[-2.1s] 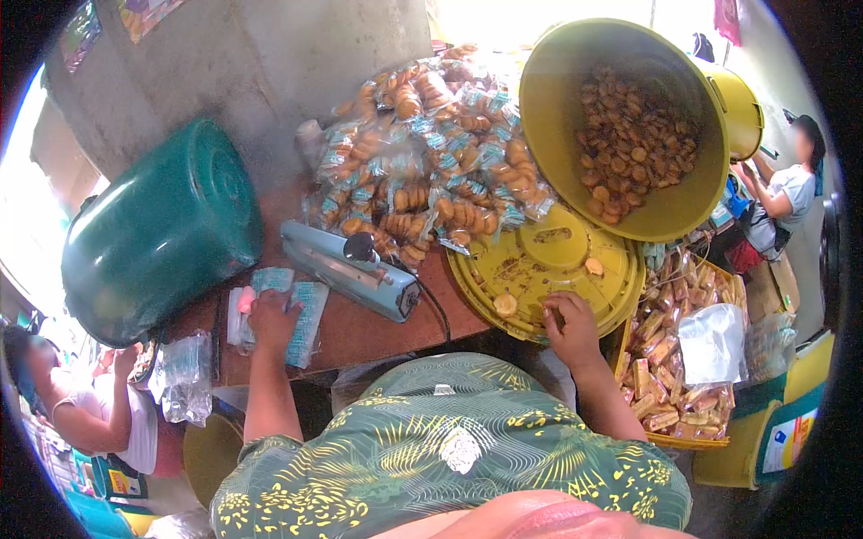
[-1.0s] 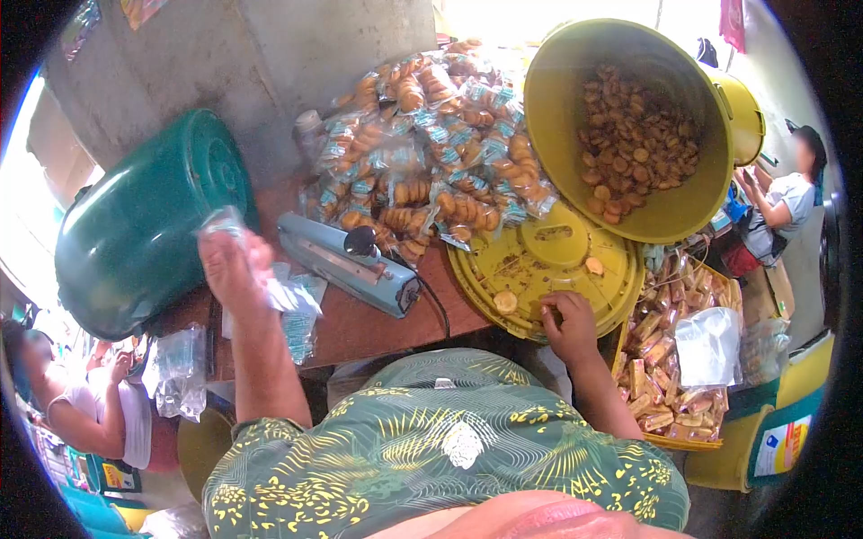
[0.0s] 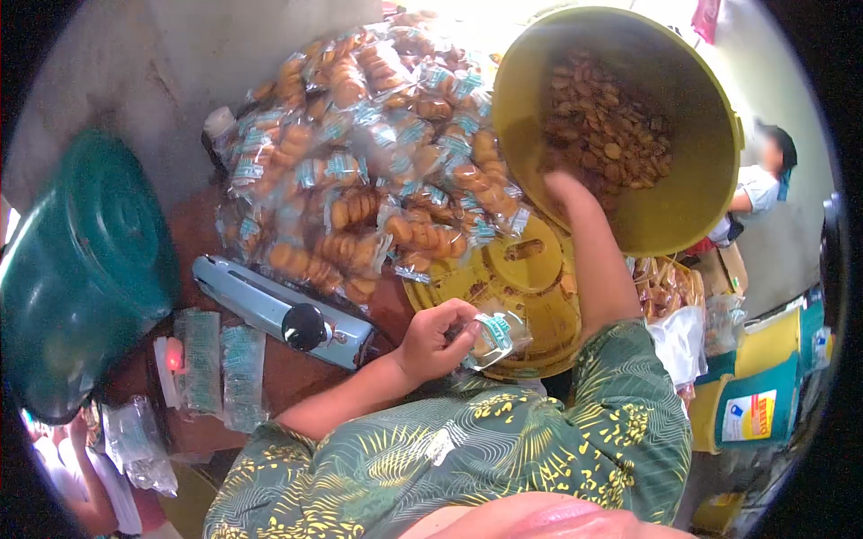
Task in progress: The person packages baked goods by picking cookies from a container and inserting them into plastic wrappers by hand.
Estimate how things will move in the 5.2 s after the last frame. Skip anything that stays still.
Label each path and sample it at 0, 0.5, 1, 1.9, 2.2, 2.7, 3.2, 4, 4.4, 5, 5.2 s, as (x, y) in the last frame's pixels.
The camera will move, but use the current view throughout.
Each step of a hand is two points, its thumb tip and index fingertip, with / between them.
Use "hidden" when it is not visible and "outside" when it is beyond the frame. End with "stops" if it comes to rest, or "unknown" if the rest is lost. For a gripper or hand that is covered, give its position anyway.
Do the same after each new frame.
clear plastic wrapper with teal print: (494, 337) (485, 327) (493, 341) (495, 346) (486, 356) (498, 333) (487, 350) (482, 344) (484, 347) (484, 333) (486, 327)
handful of round cookies: (566, 202) (570, 239) (569, 275) (569, 275) (569, 275) hidden hidden hidden hidden hidden hidden
left hand: (473, 330)/(476, 323) (473, 320)/(474, 310) (484, 330)/(490, 322) (492, 343)/(499, 316) (498, 354)/(506, 322) (495, 347)/(499, 326) (493, 346)/(496, 325) (497, 357)/(502, 311) stops
right hand: (537, 173)/(553, 161) (554, 185)/(564, 174) (522, 333)/(518, 299) (526, 330)/(530, 317) (505, 325)/(506, 318) (553, 269)/(557, 257) (515, 329)/(517, 311) (521, 279)/(522, 257) (510, 313)/(507, 302) (514, 263)/(523, 250) (523, 261)/(519, 251)

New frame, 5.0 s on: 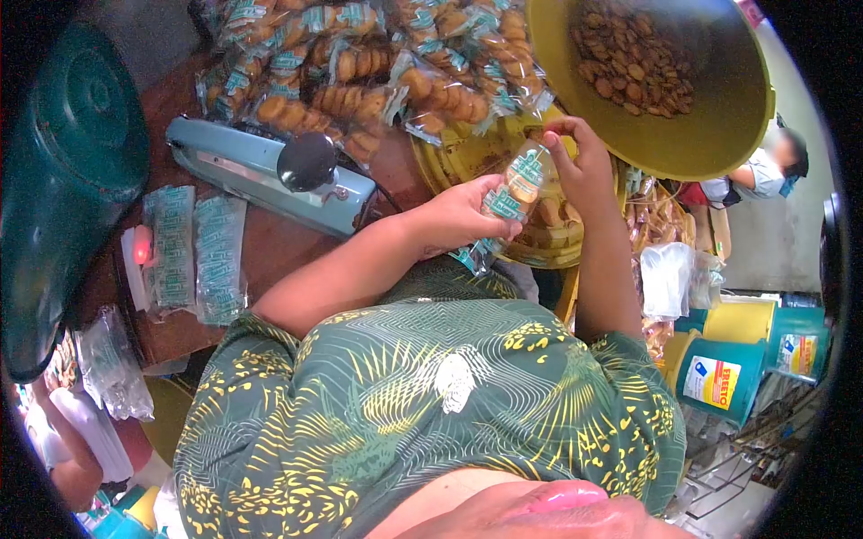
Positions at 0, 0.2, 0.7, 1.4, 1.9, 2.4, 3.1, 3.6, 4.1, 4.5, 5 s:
clear plastic wrapper with teal print: (512, 199) (514, 194) (513, 205) (512, 204) (509, 206) (528, 201) (422, 224) (261, 234) (264, 225) (264, 227) outside
left hand: (519, 232)/(527, 196) (518, 230)/(524, 192) (518, 234)/(523, 199) (521, 238)/(524, 201) (521, 239)/(524, 191) (525, 240)/(526, 196) (390, 249)/(415, 206) (259, 242)/(262, 210) (263, 237)/(267, 206) (267, 236)/(267, 206) (56, 143)/(94, 28)
right hand: (545, 134)/(553, 126) (540, 145)/(536, 135) (540, 165)/(540, 162) (565, 198)/(568, 188) (535, 171)/(537, 164) (575, 155)/(579, 139) (434, 195)/(445, 121) (308, 115)/(273, 64) (313, 155)/(283, 144) (310, 153)/(291, 151) (448, 215)/(446, 181)

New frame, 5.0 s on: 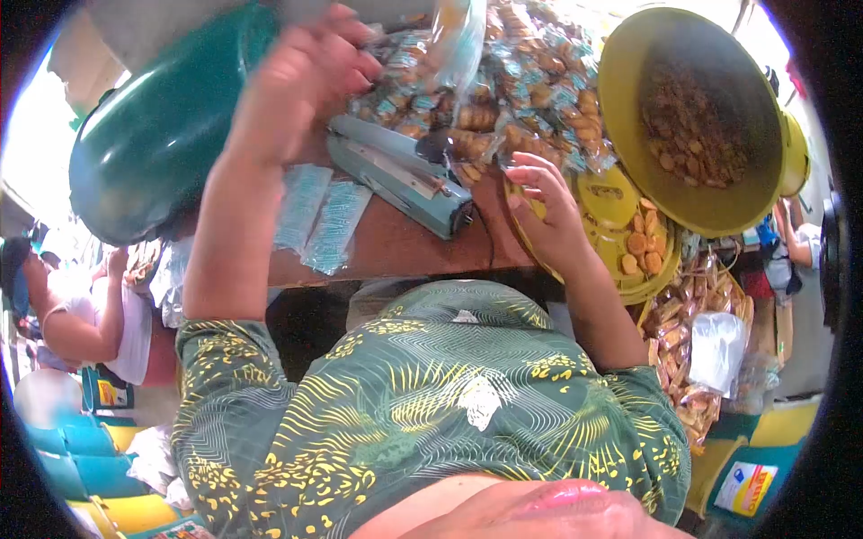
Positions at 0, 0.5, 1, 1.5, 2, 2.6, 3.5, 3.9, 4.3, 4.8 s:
clear plastic wrapper with teal print: (299, 206) (299, 206) (307, 188) (362, 128) (587, 224) (567, 218) (570, 225) (558, 215) (565, 228) (566, 239)
left hand: (348, 55)/(358, 26) (328, 203)/(310, 196) (324, 199)/(319, 191) (364, 131)/(321, 91) (584, 233)/(586, 215) (561, 213)/(566, 210) (562, 233)/(573, 215) (568, 242)/(574, 223) (562, 259)/(579, 230) (560, 264)/(578, 247)
right hand: (512, 198)/(513, 175) (655, 234)/(667, 222) (595, 254)/(599, 223) (582, 250)/(592, 213) (604, 227)/(609, 226) (617, 232)/(622, 216) (601, 218)/(604, 208) (562, 209)/(572, 198) (629, 210)/(635, 204) (591, 233)/(591, 224)

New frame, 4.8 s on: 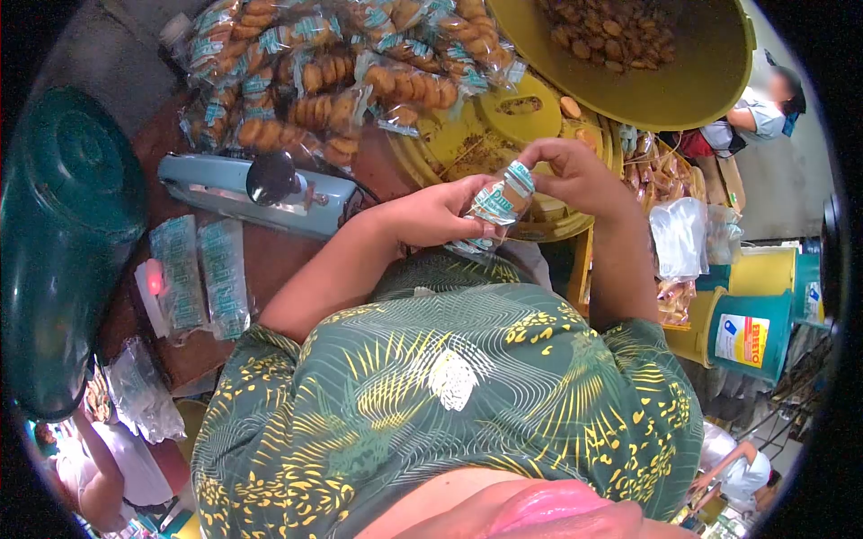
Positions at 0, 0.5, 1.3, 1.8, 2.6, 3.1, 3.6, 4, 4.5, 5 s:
clear plastic wrapper with teal print: (496, 205) (488, 186) (488, 195) (485, 200) (482, 198) (479, 199) (490, 192) (493, 178) (490, 174) (496, 182)
left hand: (496, 236)/(510, 197) (495, 216)/(499, 171) (492, 224)/(503, 186) (498, 206)/(500, 180) (483, 213)/(497, 170) (483, 209)/(496, 171) (499, 215)/(503, 175) (498, 207)/(502, 161) (494, 207)/(498, 152) (498, 220)/(505, 161)
right hand: (526, 184)/(521, 169) (571, 102)/(581, 102) (512, 157)/(508, 147) (511, 162)/(519, 147) (497, 162)/(510, 153) (496, 163)/(507, 154) (508, 152)/(516, 149) (594, 154)/(595, 135) (565, 164)/(568, 145) (561, 143)/(562, 131)

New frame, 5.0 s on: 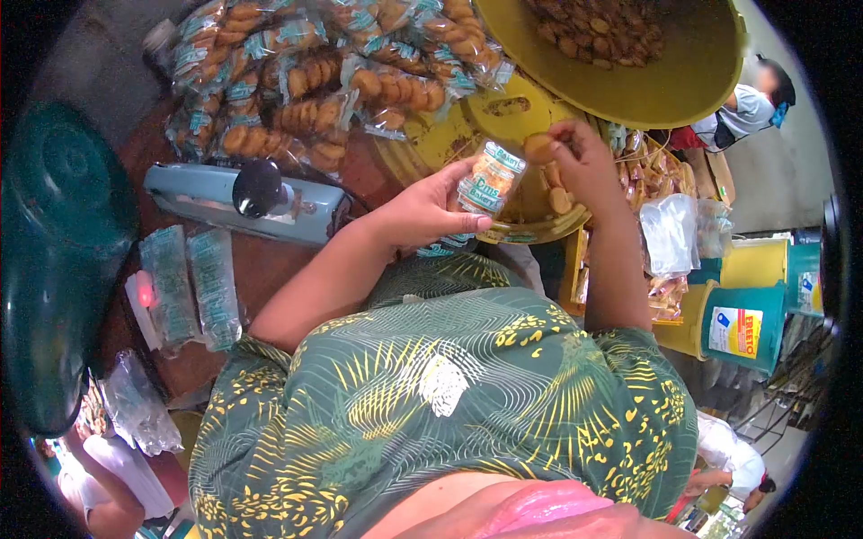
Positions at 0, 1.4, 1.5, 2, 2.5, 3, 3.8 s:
clear plastic wrapper with teal print: (485, 186) (359, 237) (320, 241) (243, 267) (241, 263) (319, 351) hidden
left hand: (487, 224)/(494, 164) (335, 263)/(355, 210) (326, 270)/(315, 222) (249, 264)/(250, 233) (238, 262)/(249, 237) (301, 387)/(300, 319) (193, 254)/(181, 251)
right hand: (550, 144)/(551, 132) (358, 202)/(333, 140) (327, 205)/(299, 158) (265, 180)/(222, 161) (269, 185)/(242, 184) (347, 250)/(328, 225) (564, 158)/(566, 147)

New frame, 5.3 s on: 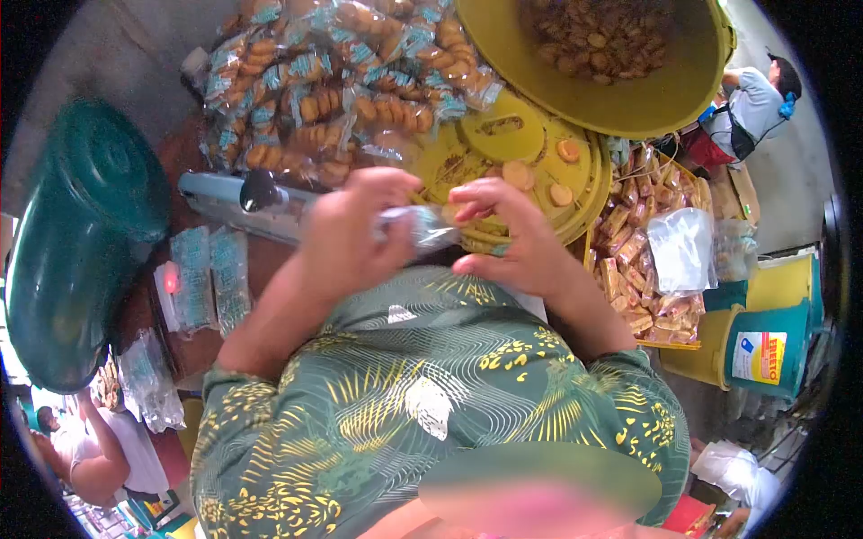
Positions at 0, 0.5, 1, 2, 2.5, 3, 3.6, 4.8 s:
clear plastic wrapper with teal print: (415, 232) (472, 202) (472, 191) (450, 210) (458, 188) (457, 196) (450, 171) (459, 192)
round golden cookie: hidden hidden (527, 194) (497, 188) (507, 171) (490, 188) (463, 182) (472, 198)
left hand: (407, 221)/(401, 186) (462, 206)/(457, 198) (459, 194)/(464, 182) (462, 201)/(472, 182) (454, 193)/(463, 166) (462, 200)/(470, 166) (463, 201)/(471, 176) (466, 209)/(477, 167)
right hand: (467, 241)/(468, 212) (490, 201)/(498, 204) (527, 196)/(527, 176) (503, 174)/(508, 169) (513, 157)/(518, 151) (491, 173)/(498, 168) (503, 166)/(506, 149) (533, 224)/(540, 208)

